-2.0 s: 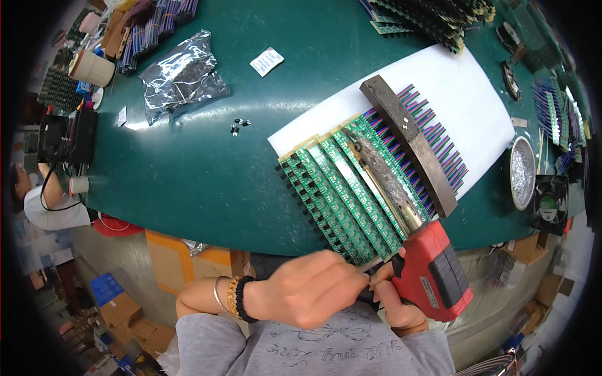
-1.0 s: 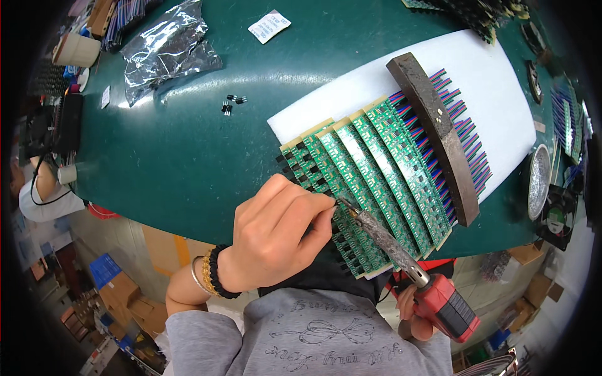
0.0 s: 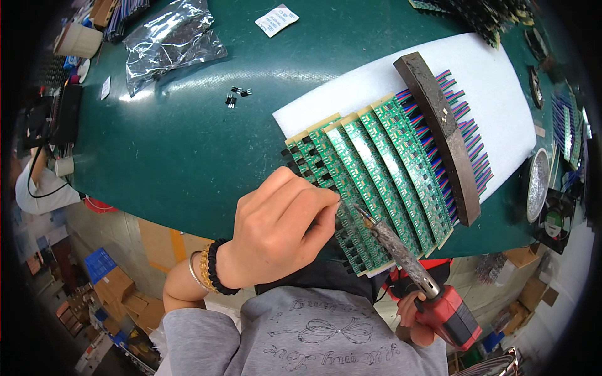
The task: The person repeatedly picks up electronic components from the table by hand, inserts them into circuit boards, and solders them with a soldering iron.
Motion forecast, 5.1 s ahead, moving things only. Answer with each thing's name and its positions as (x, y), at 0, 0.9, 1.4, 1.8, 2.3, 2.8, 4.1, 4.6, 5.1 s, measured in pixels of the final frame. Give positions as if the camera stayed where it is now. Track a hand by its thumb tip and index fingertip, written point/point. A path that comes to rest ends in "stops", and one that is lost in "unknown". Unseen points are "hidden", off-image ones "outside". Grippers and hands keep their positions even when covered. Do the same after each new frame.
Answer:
red soldering gun: (437, 301) (448, 275) (448, 273) (445, 260) (448, 258) (448, 298) (431, 301) (434, 296) (446, 270)
small black electronic component: (245, 92) (245, 92) (337, 212) (399, 298) (391, 294) (346, 209) (346, 210) (346, 210) hidden
right hand: (427, 344)/(414, 299) (436, 325)/(429, 267) (433, 321)/(430, 263) (385, 295)/(407, 261) (382, 298)/(410, 255) (431, 339)/(431, 280) (421, 335)/(412, 310) (422, 329)/(410, 292) (438, 313)/(429, 265)

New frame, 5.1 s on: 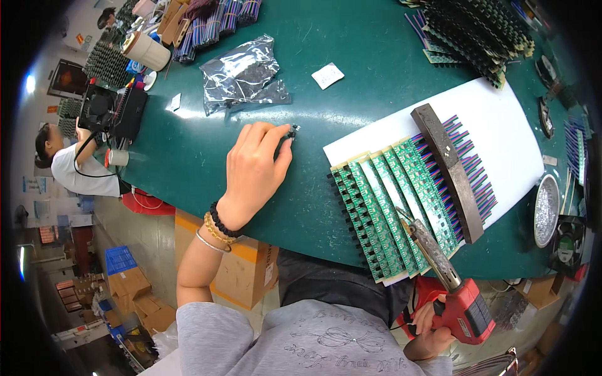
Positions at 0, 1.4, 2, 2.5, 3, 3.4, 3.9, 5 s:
red soldering gun: (458, 296) (457, 276) (462, 299) (443, 327) (444, 336) (440, 332) (444, 332) (545, 273)
small black electronic component: (291, 134) (401, 296) (373, 238) (373, 231) (374, 231) (373, 231) (373, 231) hidden
left hand: (282, 140)/(285, 127) (382, 300)/(399, 293) (360, 240)/(366, 235) (361, 234)/(365, 229) (362, 234)/(366, 228) (361, 233)/(366, 229) (362, 234)/(364, 230) (355, 235)/(361, 231)
right hand: (447, 335)/(443, 292) (397, 302)/(419, 280) (417, 357)/(432, 296) (442, 364)/(415, 342) (436, 358)/(419, 350) (447, 353)/(417, 351) (436, 354)/(419, 339) (523, 299)/(534, 278)

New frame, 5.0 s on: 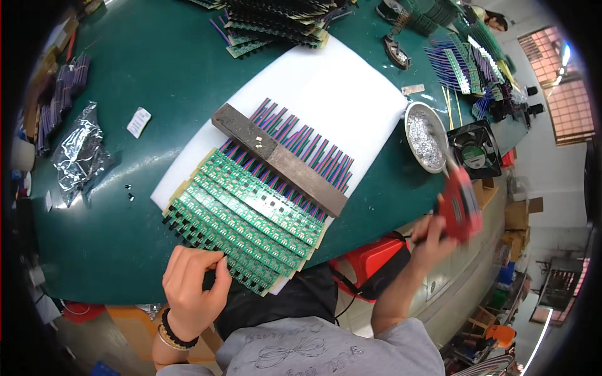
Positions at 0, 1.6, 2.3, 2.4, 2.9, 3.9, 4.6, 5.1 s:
red soldering gun: (458, 193) (352, 251) (354, 257) (371, 261) (394, 292) (377, 291) (384, 288) (385, 288)
small black electronic component: (128, 186) (304, 300) (271, 277) (266, 273) (242, 254) stops
left hand: (221, 261)/(219, 256) (292, 318)/(294, 298) (272, 296)/(272, 288) (245, 274)/(243, 268) (236, 260)/(234, 255) (236, 259)/(234, 255) unknown
right hand: (445, 228)/(449, 201) (312, 297)/(312, 267) (307, 298)/(319, 299) (319, 308)/(330, 305) (406, 322)/(373, 289) (377, 324)/(375, 295) (400, 296)/(368, 303) (399, 303)/(364, 297)

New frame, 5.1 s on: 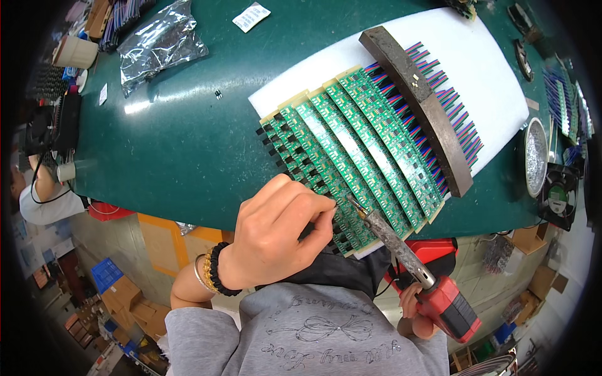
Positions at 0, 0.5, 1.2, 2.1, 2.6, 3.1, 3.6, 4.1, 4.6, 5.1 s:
red soldering gun: (435, 293) (456, 275) (451, 246) (462, 242) (470, 271) (437, 302) (430, 295) (432, 295) (442, 303) (446, 296)
small black electronic component: (217, 94) (217, 94) (224, 109) (393, 278) (341, 223) (342, 215) stops
left hand: (323, 210)/(326, 207) (282, 183)/(279, 178) (224, 115)/(214, 111) (372, 280)/(387, 275) (327, 229)/(332, 225) (326, 220)/(331, 215) stops
right hand: (441, 314)/(412, 294) (435, 318)/(418, 273) (420, 297)/(422, 236) (382, 282)/(404, 261) (409, 305)/(433, 271) (438, 330)/(420, 286) (409, 336)/(425, 289) (420, 334)/(421, 296) (446, 319)/(421, 291) (435, 337)/(426, 282)

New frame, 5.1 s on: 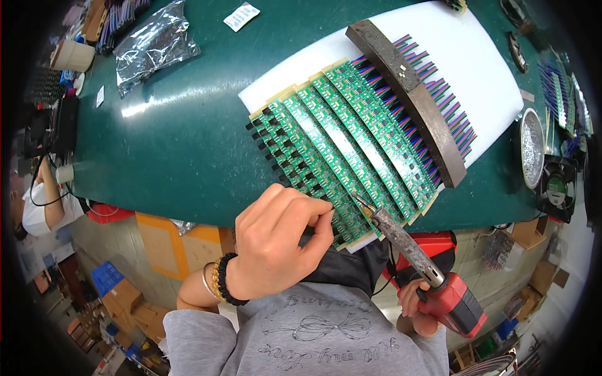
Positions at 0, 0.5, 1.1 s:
red soldering gun: (444, 291) (462, 250) (461, 224)
left hand: (319, 214)/(323, 211) (296, 187)/(288, 183) (150, 51)/(139, 52)
right hand: (435, 333)/(423, 278) (452, 301)/(440, 248) (454, 270)/(441, 225)

